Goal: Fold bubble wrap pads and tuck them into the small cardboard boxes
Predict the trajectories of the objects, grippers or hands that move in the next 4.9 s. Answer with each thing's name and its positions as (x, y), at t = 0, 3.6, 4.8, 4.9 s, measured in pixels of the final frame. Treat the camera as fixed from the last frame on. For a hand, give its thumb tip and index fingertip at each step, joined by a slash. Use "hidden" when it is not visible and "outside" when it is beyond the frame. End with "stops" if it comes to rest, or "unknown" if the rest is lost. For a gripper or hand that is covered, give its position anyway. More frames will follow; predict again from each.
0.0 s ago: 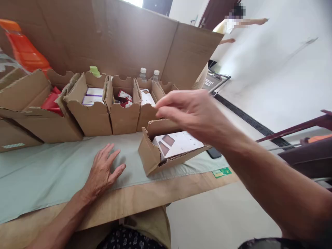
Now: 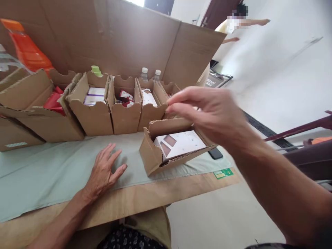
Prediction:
left hand: (122, 163)/(122, 152) outside (122, 189)/(124, 169) (106, 195)/(108, 173)
right hand: (173, 106)/(169, 110) (109, 183)/(104, 174) (141, 179)/(141, 165) (157, 180)/(158, 165)

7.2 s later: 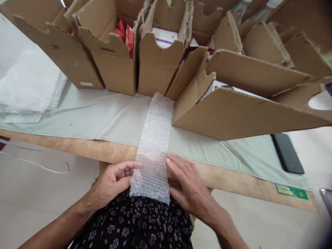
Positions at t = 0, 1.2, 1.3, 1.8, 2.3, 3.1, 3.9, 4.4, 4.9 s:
bubble wrap strip: (154, 149) (157, 134) (156, 134) (156, 132) (156, 134) (159, 140) (165, 169) (183, 173) (306, 58)
left hand: (138, 178)/(142, 167) (142, 167)/(149, 159) (140, 164)/(149, 162) (143, 153)/(145, 144) (146, 144)/(148, 139) (143, 149)/(141, 140) (166, 176)/(166, 158) (177, 182)/(188, 163) (208, 110)/(224, 89)
right hand: (172, 179)/(166, 159) (163, 165)/(152, 160) (163, 164)/(153, 159) (161, 162)/(154, 156) (164, 159)/(160, 150) (165, 155)/(160, 147) (168, 175)/(171, 147) (191, 177)/(187, 165) (320, 56)/(299, 46)

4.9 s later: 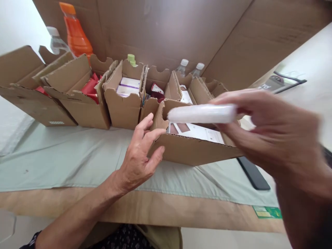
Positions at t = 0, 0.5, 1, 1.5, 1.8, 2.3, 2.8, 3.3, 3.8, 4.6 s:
cardboard box holding a white carton: (197, 136) (197, 136) (197, 136) (197, 136) (192, 136) (136, 163) (186, 164) (185, 135) (188, 135) (185, 134)
bubble wrap strip: (202, 114) (165, 129) (167, 128) (161, 130) stops
left hand: (161, 146)/(167, 130) (158, 148)/(156, 134) (156, 148)/(156, 133) (159, 152)/(153, 131) (164, 154)/(157, 132) (120, 194)/(113, 171) (149, 193)/(144, 169) (153, 158)/(149, 139) (150, 161)/(148, 144) (149, 158)/(147, 139)
right hand: (212, 111)/(199, 105) (174, 124)/(162, 130) (170, 124)/(164, 131) (266, 153)/(280, 143) (204, 159)/(207, 148) (175, 189)/(179, 167) (198, 196)/(203, 176) (193, 161)/(198, 152) (189, 160)/(192, 160) (190, 163)/(193, 158)

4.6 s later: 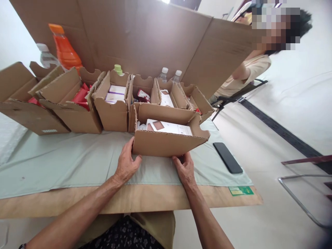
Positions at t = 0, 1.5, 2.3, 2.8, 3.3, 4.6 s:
cardboard box holding a white carton: (169, 131) (171, 130) (168, 131) (169, 134) (170, 138) (219, 171)
right hand: (174, 155)/(177, 151) (182, 158)/(184, 152) (177, 158)/(178, 155) (177, 163)/(177, 160) (192, 172)/(196, 161) (196, 208)/(202, 190)

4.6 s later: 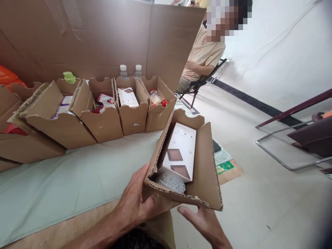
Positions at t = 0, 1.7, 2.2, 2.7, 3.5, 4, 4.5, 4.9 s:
cardboard box holding a white carton: (183, 160) (174, 100) stops
cardboard box holding a red and clear snack packet: (158, 104) (155, 102) (165, 123) (183, 158) (82, 141) stops
bubble wrap strip: hidden hidden hidden hidden hidden hidden outside (69, 200)
right hand: (178, 202)/(183, 181) (158, 118)/(157, 106) unknown

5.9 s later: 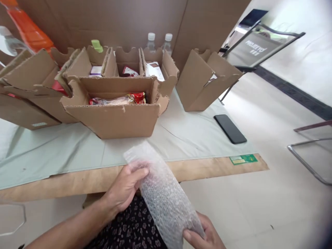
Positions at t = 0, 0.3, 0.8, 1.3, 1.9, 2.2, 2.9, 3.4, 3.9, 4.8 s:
bubble wrap strip: (163, 196) (180, 165) (174, 162) (175, 155) (176, 153) (174, 152) (175, 151) (173, 152) (172, 147) (191, 123)
left hand: (152, 168)/(151, 164) (175, 146)/(175, 140) (164, 206)/(182, 193) (167, 176)/(177, 177) (163, 168)/(171, 161) (162, 168)/(167, 169) (163, 156)/(168, 153) (165, 161)/(172, 157) (161, 153)/(162, 143) (124, 140)/(114, 112)
right hand: (184, 230)/(179, 232) (183, 197)/(179, 196) (176, 191)/(166, 192) (191, 199)/(192, 189) (180, 168)/(182, 157) (186, 183)/(179, 171) (188, 171)/(190, 162) (184, 165)/(179, 158) (181, 158)/(177, 152) (196, 127)/(195, 121)

